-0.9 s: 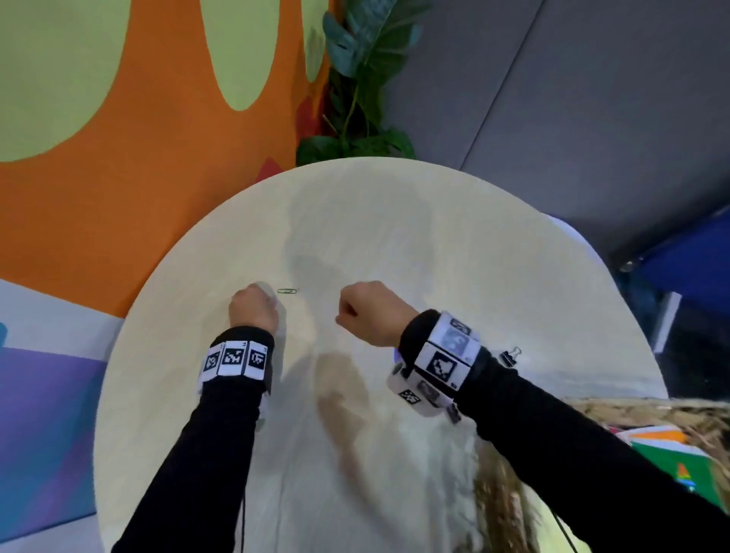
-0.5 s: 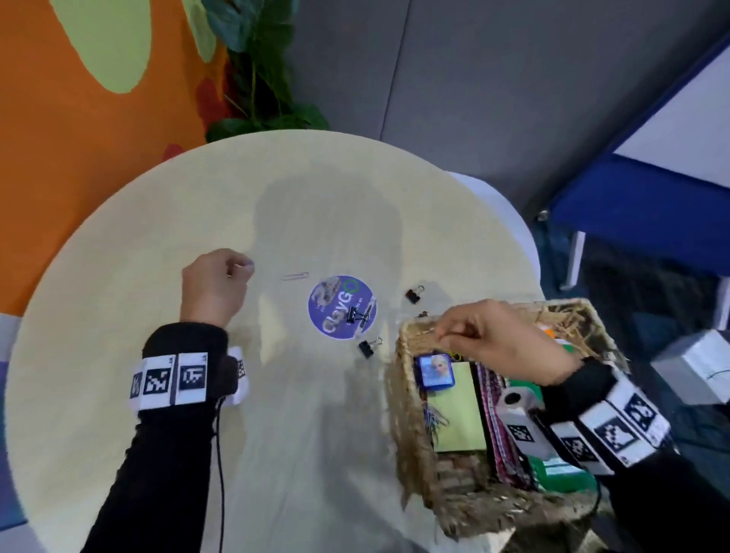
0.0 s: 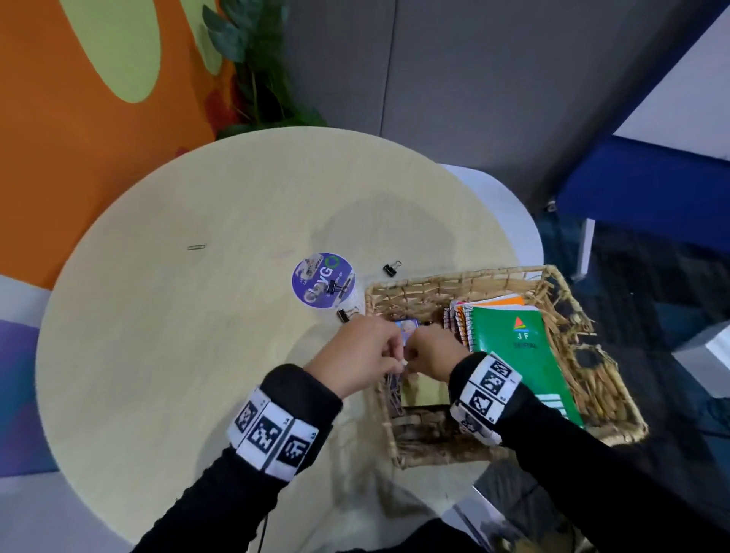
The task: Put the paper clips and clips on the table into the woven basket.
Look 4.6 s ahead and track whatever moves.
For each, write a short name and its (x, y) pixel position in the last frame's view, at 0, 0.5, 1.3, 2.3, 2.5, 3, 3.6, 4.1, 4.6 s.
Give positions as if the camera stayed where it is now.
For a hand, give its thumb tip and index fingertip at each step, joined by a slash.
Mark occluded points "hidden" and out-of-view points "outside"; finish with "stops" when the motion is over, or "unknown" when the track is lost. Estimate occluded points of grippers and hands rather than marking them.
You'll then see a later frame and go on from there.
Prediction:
pink paper clip: (285, 253) (285, 253) (285, 253) (302, 229) hidden hidden hidden hidden hidden
left hand: (401, 363)/(399, 358) (408, 392)/(405, 388) (208, 258)/(214, 255) (180, 249)/(195, 252) (194, 233)/(196, 238) (336, 303)/(344, 303) (417, 398)/(406, 405) (336, 282)/(345, 274) (344, 315)/(343, 307)
right hand: (409, 363)/(412, 359) (462, 356)/(460, 351) (283, 232)/(281, 236) (304, 225)/(304, 224) (378, 292)/(372, 292) (407, 360)/(403, 353) (471, 369)/(472, 369) (441, 271)/(439, 271) (332, 267)/(330, 263)

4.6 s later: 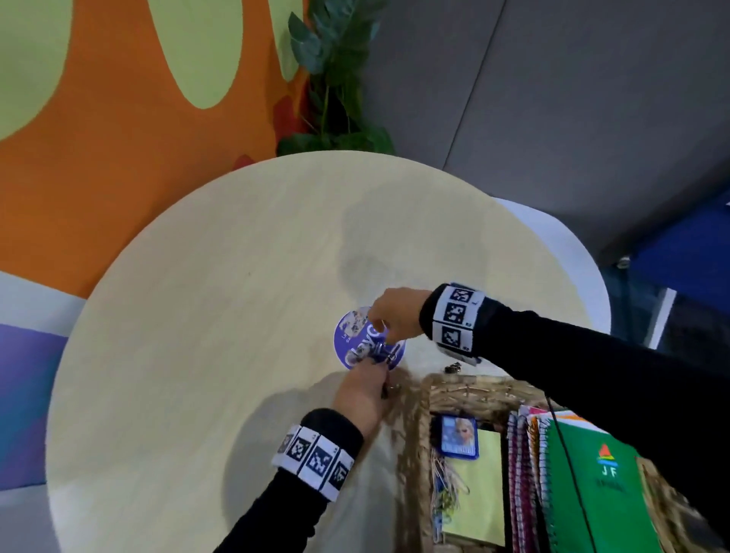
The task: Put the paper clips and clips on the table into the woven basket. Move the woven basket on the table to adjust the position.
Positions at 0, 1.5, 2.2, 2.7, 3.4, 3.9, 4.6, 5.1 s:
woven basket: (547, 473) (547, 473) (547, 473) (547, 473) (547, 473) (547, 473) (547, 473) (544, 496)
black binder clip: (449, 342) (449, 342) (449, 342) (448, 341) (514, 337) hidden hidden hidden
black binder clip: (453, 368) (453, 368) (453, 368) (453, 368) (448, 364) (470, 370) hidden hidden
left hand: (388, 392)/(387, 379) outside/(460, 551) (477, 400)/(475, 391) (437, 363)/(439, 355) (457, 356)/(454, 358) (478, 355)/(477, 346) (456, 525)/(459, 514) (439, 516)/(425, 472)
right hand: (384, 337)/(382, 327) (503, 501)/(530, 503) (542, 433)/(549, 437) (456, 336)/(447, 320) (512, 348)/(510, 331) (465, 537)/(458, 508) outside outside

